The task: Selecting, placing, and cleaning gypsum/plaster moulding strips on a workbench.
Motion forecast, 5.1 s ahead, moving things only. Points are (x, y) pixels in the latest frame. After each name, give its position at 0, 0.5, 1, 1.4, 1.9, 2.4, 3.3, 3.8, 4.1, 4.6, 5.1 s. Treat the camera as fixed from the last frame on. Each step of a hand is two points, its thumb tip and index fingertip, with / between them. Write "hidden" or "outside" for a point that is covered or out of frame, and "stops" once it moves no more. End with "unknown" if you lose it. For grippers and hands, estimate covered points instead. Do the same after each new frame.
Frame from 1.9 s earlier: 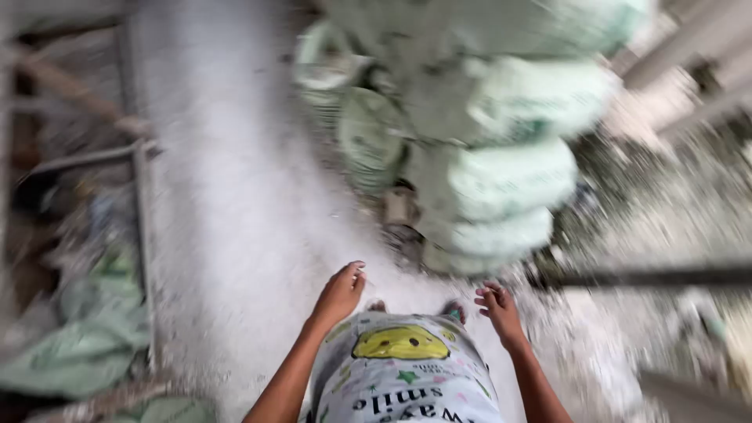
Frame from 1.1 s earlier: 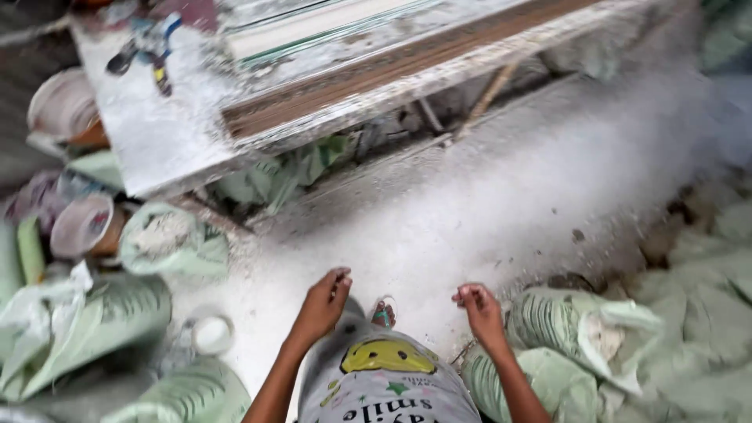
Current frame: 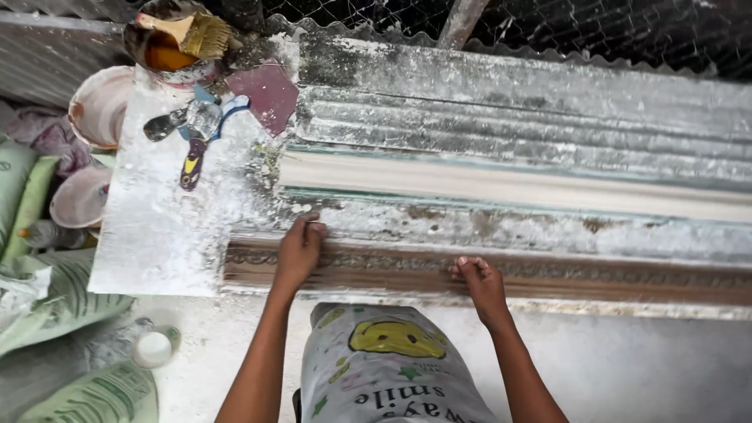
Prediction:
long white plaster moulding strip: (517, 188) (517, 188) (517, 188) (517, 188) (517, 188) (509, 183) (507, 184) (535, 189) (546, 200) (554, 195) (641, 194)
left hand: (316, 227)/(317, 217) (273, 166)/(258, 156) (276, 150)/(274, 146) (276, 152)/(271, 146) (284, 159)/(278, 180) (293, 159)/(279, 175) (278, 152)/(278, 165) (277, 157)/(276, 171) (291, 147)/(261, 131) (442, 195)/(448, 199) (453, 183)/(450, 195)
right hand: (460, 262)/(456, 269) (490, 196)/(482, 199) (488, 189)/(481, 193) (490, 189)/(483, 192) (490, 189)/(486, 192) (495, 189)/(487, 194) (492, 189)/(486, 192) (494, 194)/(491, 199) (492, 192)/(488, 202) (478, 195)/(474, 203) (659, 227)/(656, 235)

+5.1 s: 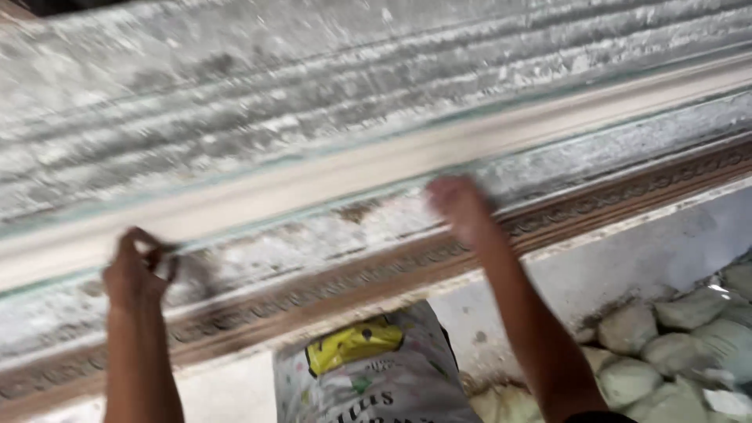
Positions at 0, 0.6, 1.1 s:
long white plaster moulding strip: (399, 159) (464, 144) (391, 160)
left hand: (136, 231)/(143, 245) (127, 232)/(136, 245) (118, 234)/(124, 241)
right hand: (448, 184)/(448, 193) (533, 129)/(525, 136) (624, 97)/(616, 100)

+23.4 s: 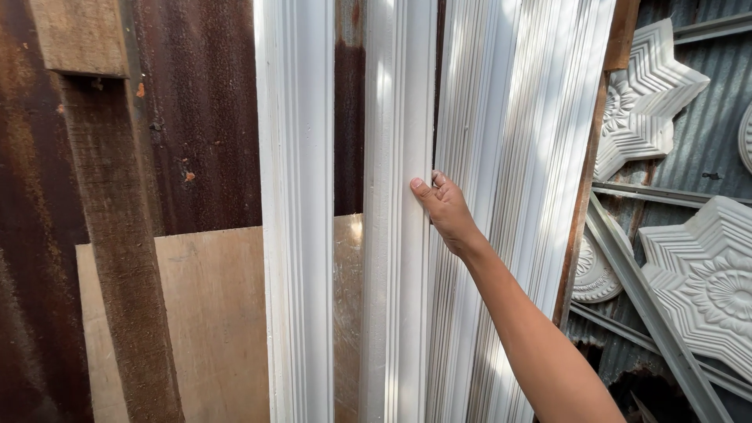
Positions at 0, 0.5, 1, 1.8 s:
long white plaster moulding strip: (399, 211) (379, 277) hidden hidden
right hand: (413, 184)/(426, 175) outside outside unknown

